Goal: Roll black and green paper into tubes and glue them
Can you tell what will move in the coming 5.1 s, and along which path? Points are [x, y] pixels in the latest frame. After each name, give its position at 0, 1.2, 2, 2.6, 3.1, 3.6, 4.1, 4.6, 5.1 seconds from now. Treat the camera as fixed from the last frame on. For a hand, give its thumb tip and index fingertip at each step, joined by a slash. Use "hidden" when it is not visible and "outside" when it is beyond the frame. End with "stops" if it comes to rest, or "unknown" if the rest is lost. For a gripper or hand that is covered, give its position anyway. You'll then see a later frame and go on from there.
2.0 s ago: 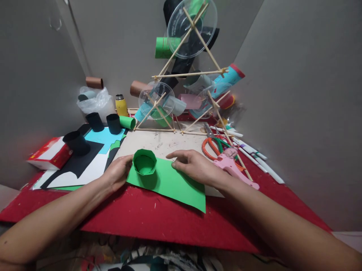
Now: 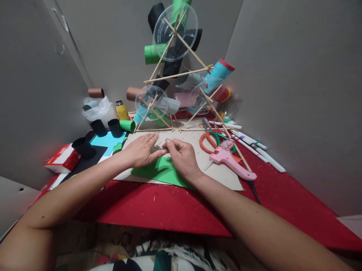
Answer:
pink hot glue gun: [230, 160] [230, 160] [230, 160] [230, 160] [230, 160] [230, 160] [222, 158] [221, 158] [222, 155]
left hand: [166, 153]/[161, 137] [186, 222]/[183, 185] [184, 219]/[181, 185] [184, 219]/[182, 185] [180, 203]/[177, 174] [179, 202]/[180, 177] [180, 208]/[182, 181] [179, 207]/[183, 182] unknown
right hand: [166, 140]/[163, 150] [170, 149]/[168, 149] [172, 153]/[172, 156] [175, 145]/[175, 147] unknown

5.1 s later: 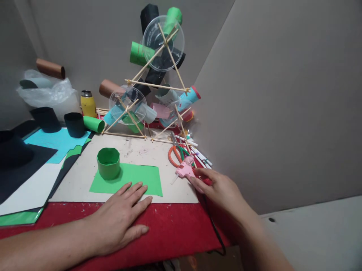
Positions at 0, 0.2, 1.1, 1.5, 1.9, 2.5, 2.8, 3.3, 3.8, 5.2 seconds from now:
pink hot glue gun: [188, 171] [189, 171] [206, 167] [200, 174] stops
small red scissors: hidden hidden hidden hidden hidden hidden [176, 139] [176, 137] [147, 194] [162, 203]
right hand: [193, 176]/[193, 175] [190, 177]/[192, 175] [211, 176]/[212, 165] [208, 182]/[204, 174] [197, 160]/[193, 158] [176, 142]/[179, 140] [175, 140]/[177, 138] [174, 129]/[179, 132] [148, 179]/[154, 179] [160, 215]/[156, 216]

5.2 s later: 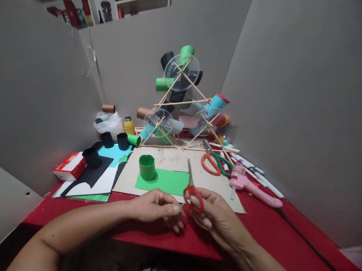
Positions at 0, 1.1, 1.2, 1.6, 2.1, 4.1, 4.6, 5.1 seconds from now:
short wide green paper tube: [147, 167] [150, 171] [151, 176] [151, 178] [153, 187] hidden [157, 176] [158, 178]
green paper sheet: [166, 181] [174, 181] [174, 183] [173, 183] [175, 185] hidden [175, 170] [180, 174]
small red scissors: [192, 191] [207, 215] [209, 212] [204, 211] [190, 201] [187, 230] [182, 216] [187, 216]
left hand: [183, 205]/[186, 219] [153, 161]/[145, 165] [153, 159]/[146, 166] [144, 175]/[142, 178] [147, 190]/[146, 189] unknown
right hand: [189, 197]/[187, 202] [204, 219]/[197, 226] [205, 215]/[198, 220] [200, 213]/[193, 214] [188, 202]/[183, 203] [178, 234]/[186, 251] [171, 217]/[178, 235] [180, 216]/[183, 238]

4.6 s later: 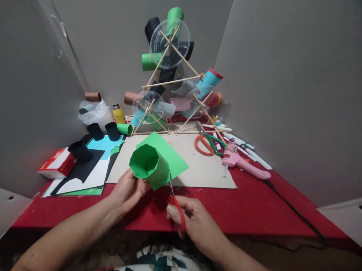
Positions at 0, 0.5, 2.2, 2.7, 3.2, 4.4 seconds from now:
short wide green paper tube: [149, 165] [151, 166] hidden [151, 184] hidden [146, 207]
green paper sheet: [167, 156] [173, 160] hidden [165, 156] hidden [168, 175]
small red scissors: [175, 202] [181, 201] [184, 203] [185, 205] [187, 208] [189, 217]
left hand: [147, 164]/[148, 161] [150, 171]/[156, 168] unknown
right hand: [164, 205]/[173, 219] [173, 203]/[177, 221] [176, 205]/[187, 226] [178, 208]/[189, 230] [180, 212]/[190, 235] [183, 224]/[204, 254]

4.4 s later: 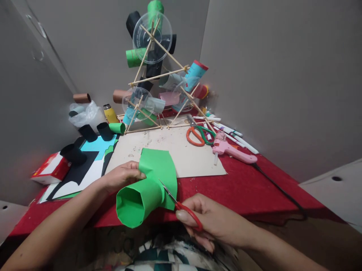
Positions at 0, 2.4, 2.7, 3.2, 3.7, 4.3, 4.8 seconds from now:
short wide green paper tube: [139, 202] hidden [142, 180] [131, 170] [119, 146] [114, 145] [84, 134]
green paper sheet: [161, 169] hidden [177, 169] [165, 159] [157, 180] [159, 178] [139, 157]
small red scissors: [179, 205] [180, 196] [175, 192] [158, 171] [147, 152] [153, 161] [142, 140]
right hand: [173, 213]/[195, 238] [175, 198]/[185, 223] [167, 199]/[182, 216] [153, 179]/[170, 191] [149, 160]/[157, 163] [163, 164]/[159, 158] [155, 146]/[155, 139]

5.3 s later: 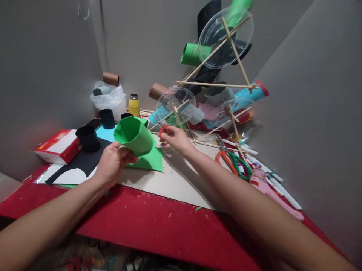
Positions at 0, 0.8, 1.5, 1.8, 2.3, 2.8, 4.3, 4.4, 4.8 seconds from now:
short wide green paper tube: [134, 136] [196, 177] [185, 174] stops
green paper sheet: [149, 159] [149, 159] [149, 159] [149, 159] [149, 159] [147, 156] [134, 136] [133, 135] [150, 144]
small red scissors: [163, 131] [207, 158] [213, 161] [213, 161] [213, 161] hidden hidden hidden hidden
stack of black, white and blue paper sheets: [84, 163] [84, 163] [84, 163] [84, 163] [84, 163] [84, 163] [111, 162] [110, 162] [110, 169]
left hand: [134, 149]/[134, 147] [181, 180]/[180, 175] [167, 174]/[173, 165] [166, 166]/[169, 153] [166, 165]/[168, 149] [131, 165]/[132, 149] [124, 140]/[121, 141] [123, 139]/[121, 142] [131, 150]/[128, 148]
right hand: [159, 136]/[158, 133] [204, 163]/[205, 157] [217, 150]/[210, 145] [195, 170]/[186, 140] [176, 177]/[170, 155] [207, 176]/[197, 157] [215, 172]/[199, 156] stops

